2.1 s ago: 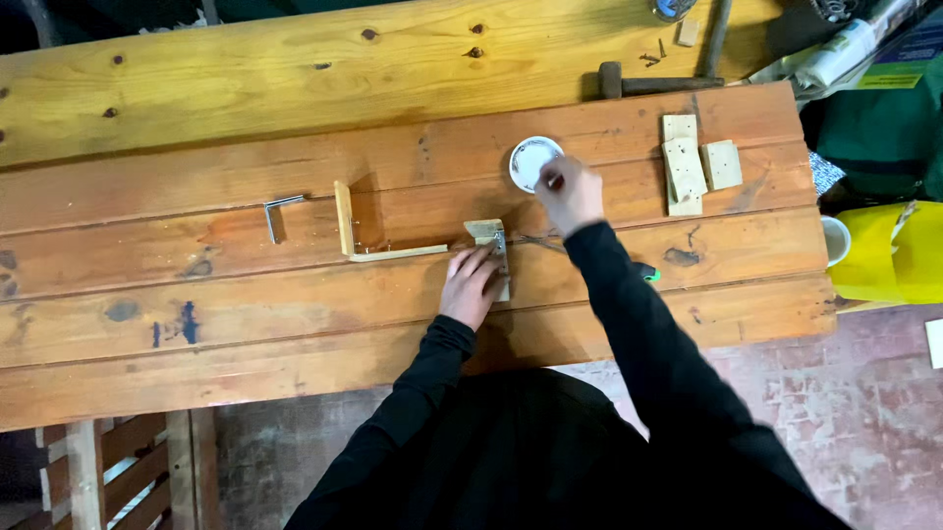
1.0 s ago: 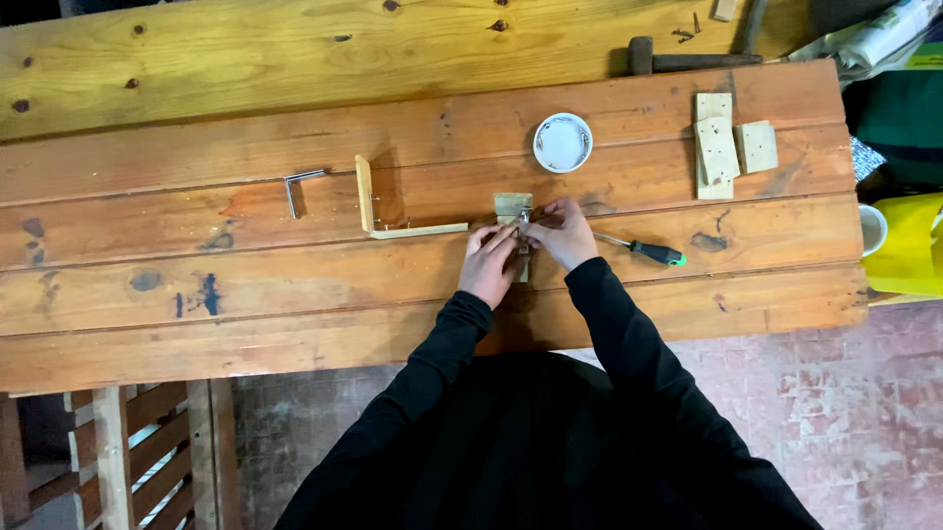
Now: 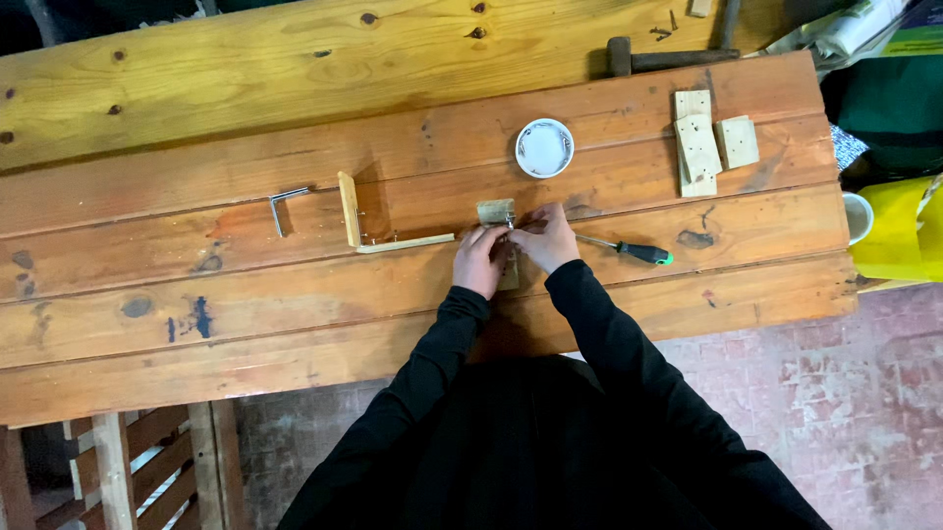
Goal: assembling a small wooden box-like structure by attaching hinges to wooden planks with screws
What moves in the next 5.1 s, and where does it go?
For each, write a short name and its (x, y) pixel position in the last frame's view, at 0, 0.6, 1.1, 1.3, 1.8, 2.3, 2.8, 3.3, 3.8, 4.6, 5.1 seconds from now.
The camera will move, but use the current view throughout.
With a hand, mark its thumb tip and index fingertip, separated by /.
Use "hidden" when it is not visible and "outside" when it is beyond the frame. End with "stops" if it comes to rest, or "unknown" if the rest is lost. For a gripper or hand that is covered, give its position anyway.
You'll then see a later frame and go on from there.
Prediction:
screwdriver with black and green handle: (622, 247) (623, 244) (616, 230) (560, 250) (542, 243) (527, 245) (520, 232) (519, 232) (518, 232) (524, 221) (528, 215)
right hand: (512, 234)/(532, 216) (629, 266)/(644, 231) (602, 226)/(613, 200) (550, 238)/(559, 219) (540, 228)/(554, 216) (528, 233)/(521, 211) (513, 221)/(544, 216) (502, 219)/(554, 205) (502, 245)/(522, 200) (493, 222)/(554, 219) (503, 231)/(547, 207)

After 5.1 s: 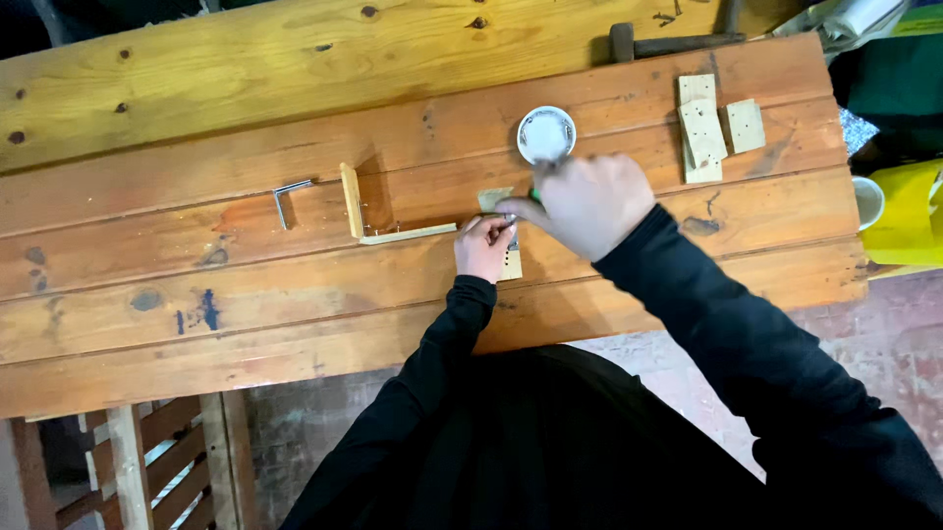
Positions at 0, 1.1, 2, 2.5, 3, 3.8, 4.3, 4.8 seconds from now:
screwdriver with black and green handle: (533, 194) (607, 206) (638, 234) stops
L-shaped pair of planks joined by a bracket: (505, 230) (506, 227) (523, 238) (528, 238) (514, 227) (379, 144) (357, 141) (355, 144)
left hand: (513, 230)/(506, 224) (512, 230)/(509, 220) (536, 289)/(492, 256) (512, 293)/(499, 259) (500, 288)/(490, 266) (367, 194)/(370, 179) (342, 190)/(335, 176) (356, 184)/(346, 171)
right hand: (508, 213)/(553, 189) (604, 207)/(634, 206) (531, 222)/(523, 200) (556, 246)/(562, 219) (541, 232)/(538, 218) (417, 133)/(409, 129) (391, 129)/(392, 125) (392, 131)/(376, 117)

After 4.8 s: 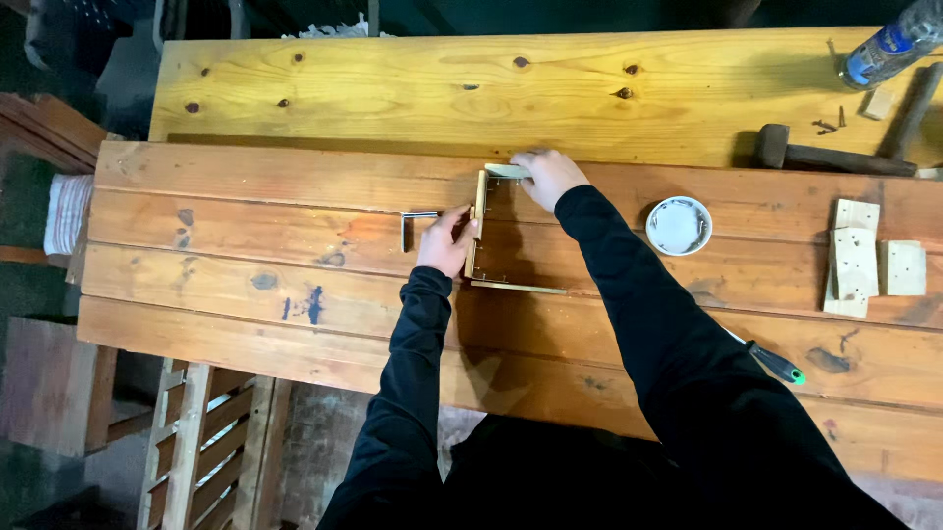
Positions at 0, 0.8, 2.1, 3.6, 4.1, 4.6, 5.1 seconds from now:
short wooden plank with drilled holes: (856, 264) (856, 264) (629, 330) (638, 339) (633, 325) (636, 324) (642, 325)
metal L-shaped bracket: hidden hidden hidden (598, 315) (615, 330) (622, 312) (626, 307)
left hand: (477, 221)/(470, 206) (482, 241)/(484, 218) (598, 348)/(591, 326) (584, 316)/(593, 305) (600, 332)/(603, 317) (614, 307)/(603, 293) (619, 311)/(614, 298)
right hand: (524, 180)/(512, 163) (632, 190)/(642, 167) (644, 351)/(651, 316) (617, 324)/(624, 298) (631, 336)/(635, 334) (624, 335)/(634, 330) (628, 333)/(634, 326)

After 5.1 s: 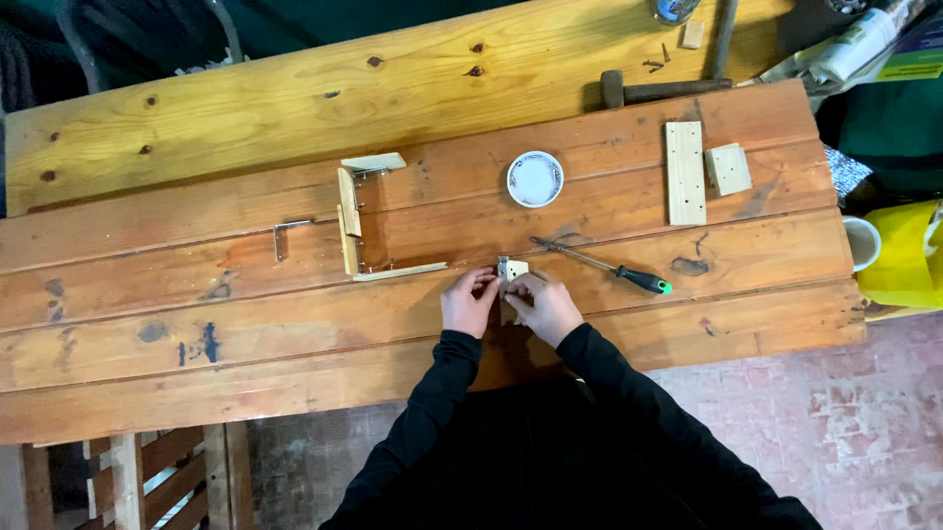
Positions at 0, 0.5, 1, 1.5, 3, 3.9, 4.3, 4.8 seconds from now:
right hand: (508, 298)/(511, 291) (513, 296)/(513, 288) (515, 294)/(511, 286) (516, 281)/(525, 265) (516, 276)/(527, 260) (522, 237)/(531, 231) (518, 172)/(522, 170) (528, 161)/(533, 162)

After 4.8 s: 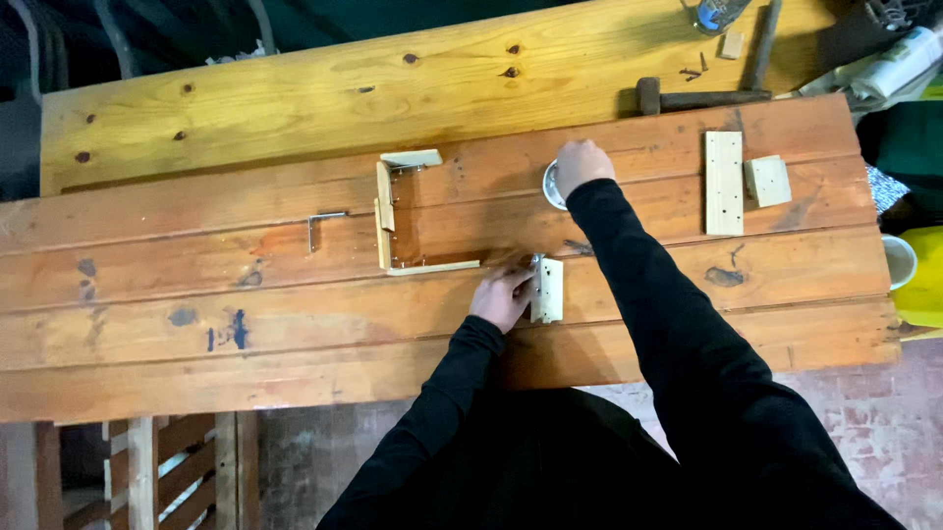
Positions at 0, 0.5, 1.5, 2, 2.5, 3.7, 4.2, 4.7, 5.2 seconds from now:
screwdriver with black and green handle: (671, 285) (671, 285) (671, 285) (671, 285) (671, 285) (678, 276) (571, 281) (554, 276) (549, 266)
small metal screw: hidden (568, 241) (542, 284) (540, 287) (536, 274) stops
right hand: (564, 165)/(568, 166) (564, 232)/(575, 228) (545, 290)/(550, 286) (546, 296)/(547, 290) (540, 278)/(543, 275) (686, 283)/(717, 262) (571, 272)/(589, 256) (562, 277)/(564, 244) (548, 277)/(548, 266)

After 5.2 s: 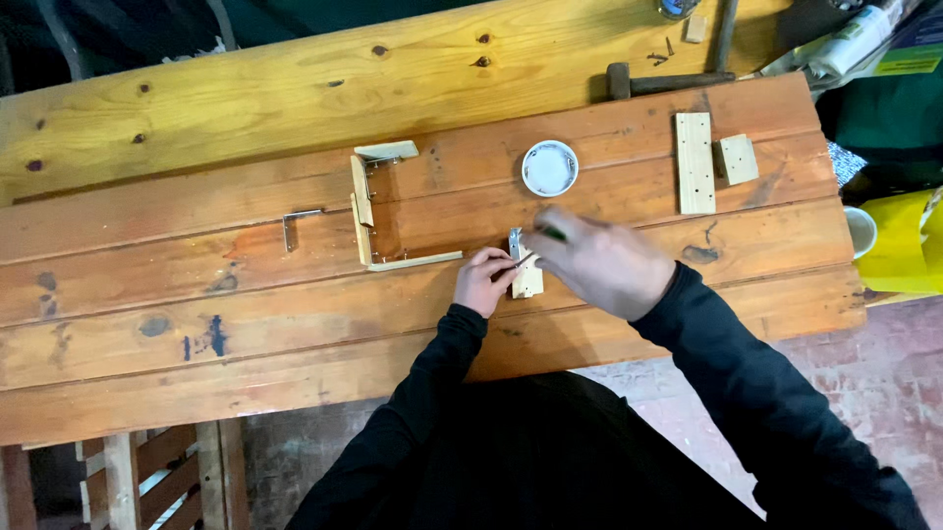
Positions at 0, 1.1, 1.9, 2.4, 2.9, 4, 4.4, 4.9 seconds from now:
screwdriver with black and green handle: (542, 238) (532, 249) (541, 258) hidden hidden (630, 256) hidden hidden
left hand: (517, 270)/(515, 263) (517, 269)/(516, 264) (515, 272)/(513, 265) (515, 272)/(514, 266) (516, 273)/(512, 267) (520, 273)/(516, 266) (544, 295)/(509, 221) (538, 298)/(516, 228)
right hand: (536, 257)/(535, 246) (533, 261)/(541, 243) (519, 260)/(575, 259) (507, 254)/(545, 233) (523, 253)/(555, 235) (633, 268)/(642, 245) (541, 171)/(543, 171) (538, 175)/(538, 170)

